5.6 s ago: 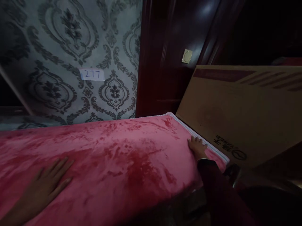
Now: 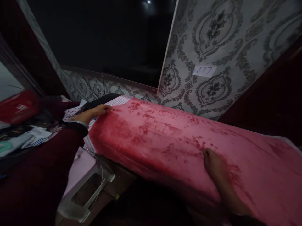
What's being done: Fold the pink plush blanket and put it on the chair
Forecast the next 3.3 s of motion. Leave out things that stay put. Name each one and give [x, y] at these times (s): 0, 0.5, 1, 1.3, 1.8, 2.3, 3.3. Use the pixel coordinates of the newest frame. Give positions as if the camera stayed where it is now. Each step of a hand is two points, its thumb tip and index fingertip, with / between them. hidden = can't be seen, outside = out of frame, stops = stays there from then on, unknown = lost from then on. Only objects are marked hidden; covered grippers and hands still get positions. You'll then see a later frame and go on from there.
pink plush blanket: [193, 148] [191, 152] [189, 152] [187, 150] [196, 154] [209, 149] [209, 148]
left hand: [111, 111]/[111, 111] [104, 100]/[106, 100] [104, 88]/[104, 89] [105, 83]/[105, 83] [105, 84]/[105, 86] [109, 71]/[110, 73] [112, 66]/[113, 68]
right hand: [204, 152]/[203, 157] [195, 156]/[196, 149] [194, 150]/[193, 148] [192, 148]/[189, 148] [216, 136]/[212, 136] [257, 113]/[253, 113] [246, 104]/[242, 106]

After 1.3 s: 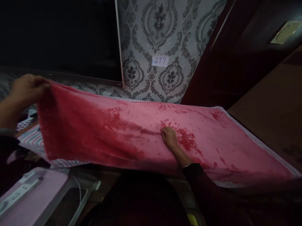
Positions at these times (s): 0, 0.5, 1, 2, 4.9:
pink plush blanket: [156, 135] [162, 136] [168, 129] [169, 128] [123, 117]
left hand: [47, 86]/[49, 86] [50, 87]/[52, 89] [49, 70]/[53, 73] [53, 63]/[57, 66] unknown
right hand: [162, 133]/[160, 134] [175, 118]/[173, 118] [194, 94]/[193, 94] [189, 88]/[187, 90] [251, 147]/[259, 147]

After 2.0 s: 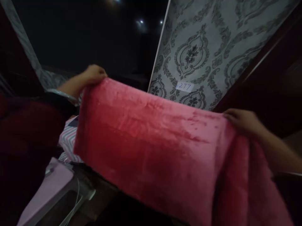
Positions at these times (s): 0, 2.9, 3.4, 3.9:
pink plush blanket: [189, 157] [138, 129] [150, 130] [159, 133]
right hand: [216, 118]/[213, 120] outside [289, 203]/[287, 198] [224, 145]/[217, 135]

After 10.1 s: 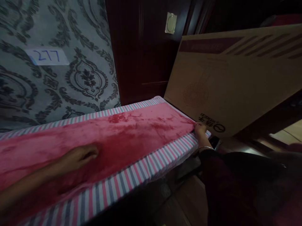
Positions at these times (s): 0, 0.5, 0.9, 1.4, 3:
pink plush blanket: [78, 154] [102, 156] [115, 143] [129, 137] [136, 137]
left hand: [95, 156]/[95, 159] [122, 116]/[119, 118] [122, 111]/[122, 111] [145, 109]/[142, 109] [162, 115]/[165, 111]

